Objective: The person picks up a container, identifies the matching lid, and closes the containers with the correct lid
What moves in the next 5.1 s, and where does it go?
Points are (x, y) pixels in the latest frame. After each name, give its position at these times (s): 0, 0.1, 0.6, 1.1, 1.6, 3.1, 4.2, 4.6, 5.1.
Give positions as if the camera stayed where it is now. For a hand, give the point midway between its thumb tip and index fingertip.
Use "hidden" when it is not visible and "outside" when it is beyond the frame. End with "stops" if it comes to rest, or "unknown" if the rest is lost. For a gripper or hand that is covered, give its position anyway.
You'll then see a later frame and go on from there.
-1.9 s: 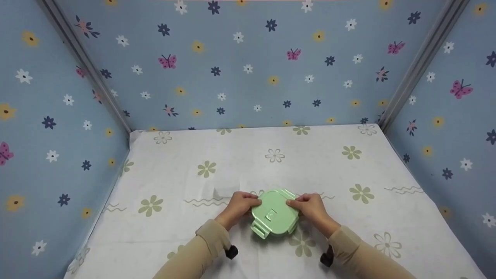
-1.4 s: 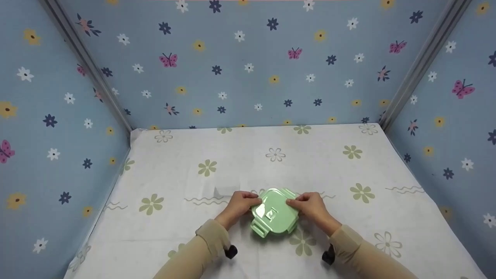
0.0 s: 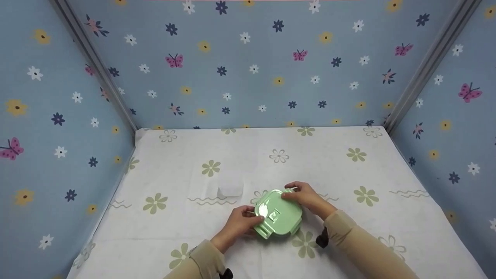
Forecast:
left hand: (256, 211) (256, 211) (256, 210) (256, 206) (255, 198) (258, 196) (263, 194) stops
right hand: (277, 189) (277, 189) (277, 190) (282, 192) (284, 194) (288, 198) (292, 201) stops

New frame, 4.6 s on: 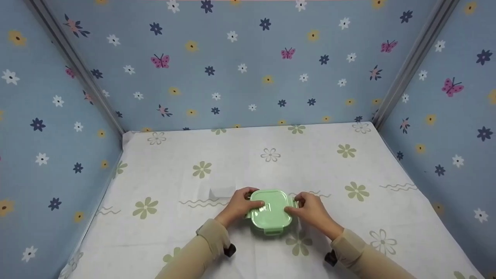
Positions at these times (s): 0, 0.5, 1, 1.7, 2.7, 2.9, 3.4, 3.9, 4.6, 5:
right hand: (284, 202) (283, 201) (283, 201) (283, 203) (281, 202) (281, 202) (281, 199) (279, 191) (276, 189) (274, 187)

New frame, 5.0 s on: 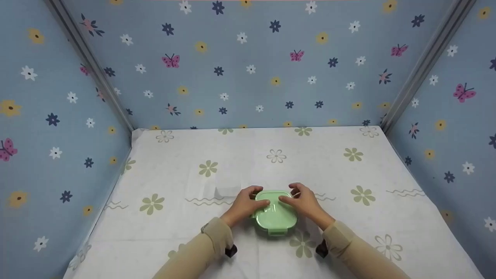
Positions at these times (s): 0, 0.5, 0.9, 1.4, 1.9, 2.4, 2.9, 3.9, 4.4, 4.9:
left hand: (260, 191) (256, 193) (253, 195) (249, 199) (248, 203) stops
right hand: (279, 188) (275, 188) (271, 189) stops

